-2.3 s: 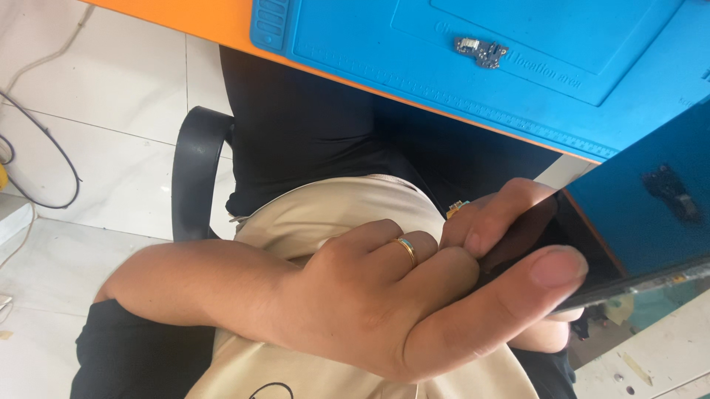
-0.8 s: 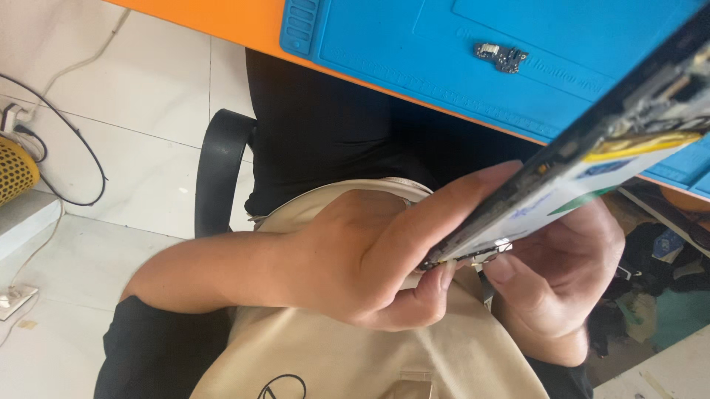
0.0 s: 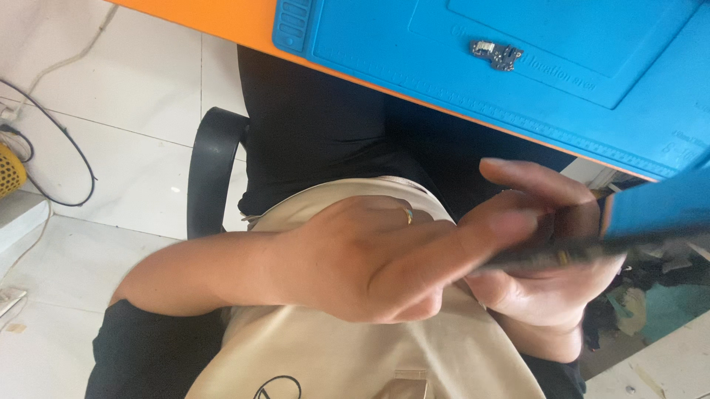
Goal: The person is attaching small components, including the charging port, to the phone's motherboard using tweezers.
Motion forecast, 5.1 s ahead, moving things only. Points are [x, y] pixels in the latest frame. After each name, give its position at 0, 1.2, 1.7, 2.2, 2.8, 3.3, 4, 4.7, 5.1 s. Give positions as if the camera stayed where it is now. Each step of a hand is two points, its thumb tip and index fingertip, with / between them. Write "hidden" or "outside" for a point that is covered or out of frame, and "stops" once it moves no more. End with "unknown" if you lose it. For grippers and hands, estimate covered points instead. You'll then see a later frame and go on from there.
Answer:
opened smartphone with white battery: [621, 227] [356, 58] [367, 62] [418, 96] [432, 110] [431, 110] [369, 71] [370, 64] [356, 57]
left hand: [437, 259]/[503, 219] [347, 160]/[315, 71] [357, 170]/[321, 85] [373, 205]/[341, 122] [376, 212]/[349, 137] [376, 215]/[349, 139] [345, 177]/[323, 97] [354, 162]/[332, 89] [370, 168]/[334, 90]
right hand: [477, 281]/[494, 171] [372, 140]/[425, 53] [374, 157]/[418, 99] [398, 189]/[411, 154] [396, 202]/[414, 166] [396, 204]/[415, 166] [388, 157]/[403, 165] [377, 174]/[395, 171] [424, 158]/[428, 151]

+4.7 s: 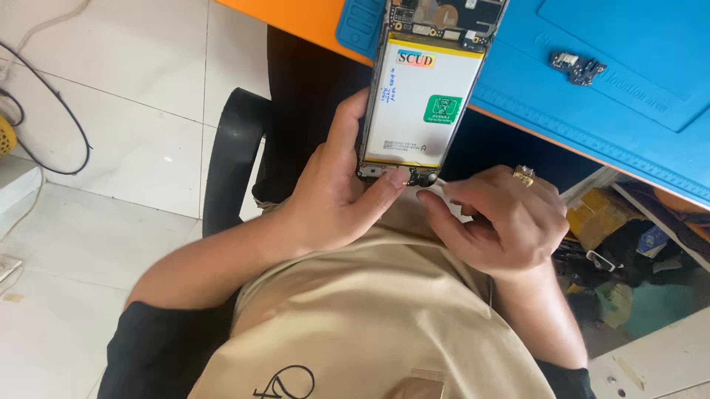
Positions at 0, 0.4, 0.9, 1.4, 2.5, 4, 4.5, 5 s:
opened smartphone with white battery: [429, 69] [413, 59] [407, 59] [409, 58] [429, 70] [434, 68] [436, 64] [442, 69]
small spare charging port board: [578, 68] [578, 68] [572, 60] [596, 41] stops
left hand: [402, 173]/[381, 91] [416, 179]/[383, 92] [417, 166]/[382, 97] [419, 161]/[395, 102] [420, 160]/[424, 127] [406, 177]/[420, 115] [414, 177]/[424, 149] [406, 174]/[420, 159]
right hand: [423, 186]/[443, 185] [479, 175]/[482, 167] [600, 67]/[596, 57] [589, 133]/[575, 128] [430, 181]/[442, 176] [434, 184]/[446, 175] [440, 181]/[446, 170] [442, 186]/[455, 170]

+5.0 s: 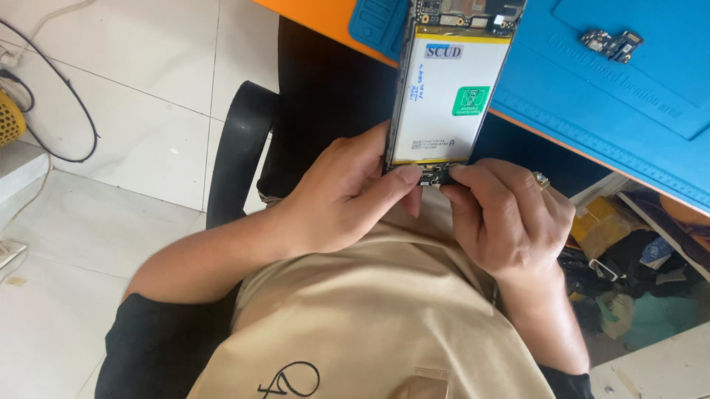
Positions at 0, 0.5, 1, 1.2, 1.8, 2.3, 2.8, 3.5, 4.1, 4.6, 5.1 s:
opened smartphone with white battery: [455, 67] [456, 67] [454, 69] [455, 68] [455, 74] [476, 89] [493, 106] [452, 97] [473, 96] [469, 89] [465, 88]
left hand: [414, 171]/[429, 158] [407, 165]/[429, 158] [406, 166]/[427, 160] [408, 167]/[428, 157] [429, 184]/[434, 159] [439, 219]/[456, 179] [446, 235]/[458, 178] [412, 276]/[420, 189] [457, 216]/[485, 206] [480, 210]/[504, 210] [453, 197]/[510, 185]
right hand: [450, 186]/[463, 169] [454, 183]/[468, 168] [450, 182]/[459, 174] [452, 178]/[489, 166] [444, 183]/[459, 151] [474, 217]/[473, 170] [468, 227]/[480, 190] [507, 195]/[485, 195] [513, 221]/[542, 210] [532, 231]/[528, 221] [528, 223]/[523, 220]

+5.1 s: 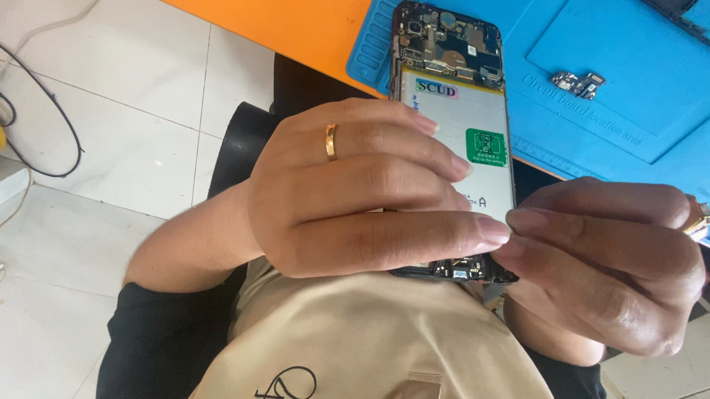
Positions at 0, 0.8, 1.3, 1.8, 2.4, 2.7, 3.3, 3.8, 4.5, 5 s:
opened smartphone with white battery: [453, 133] [457, 129] [455, 128] [438, 133] [440, 130] [452, 136] [464, 145] [462, 141] [471, 151] [472, 150]
left hand: [446, 236]/[494, 225] [449, 229]/[500, 218] [446, 242]/[487, 226] [423, 256]/[415, 250] [428, 253]/[427, 245] [452, 278]/[448, 267] [481, 302]/[486, 291] [469, 283]/[465, 270] [487, 296]/[490, 311] [493, 303]/[500, 307]
right hand: [511, 248]/[506, 245] [515, 284]/[511, 248] [515, 246]/[512, 243] [472, 242]/[474, 247] [463, 238]/[467, 245] [473, 261]/[475, 243] [489, 258]/[486, 250] [490, 253]/[505, 240] [471, 259]/[468, 264] [517, 252]/[531, 270]

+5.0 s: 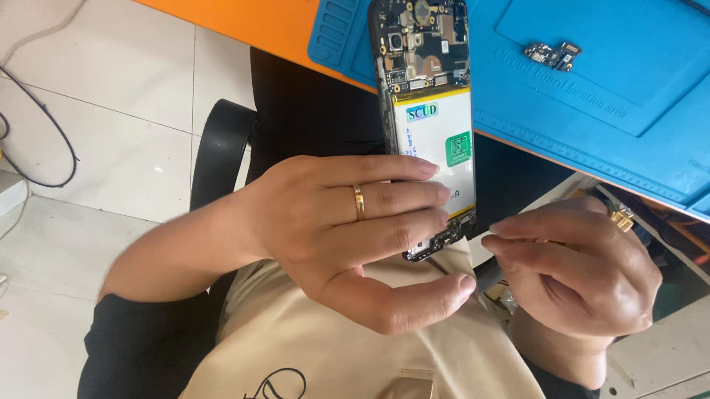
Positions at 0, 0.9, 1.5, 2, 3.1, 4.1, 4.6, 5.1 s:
opened smartphone with white battery: [430, 124] [449, 141] [413, 137] [408, 119] [404, 116] stops
metal tweezers: hidden hidden hidden [633, 248] [564, 261] [567, 269] [566, 283] [568, 289]
left hand: [462, 283]/[463, 286] [459, 271]/[459, 255] [410, 242]/[414, 241] [407, 240]/[406, 231] [399, 235]/[399, 232] [406, 239]/[401, 235] [423, 243]/[411, 237] [411, 235]/[410, 230]
right hand: [493, 232]/[508, 249] outside outside [664, 291]/[643, 290] [506, 265]/[498, 233] [506, 264]/[507, 239] [497, 267]/[503, 246] [491, 270]/[499, 251]

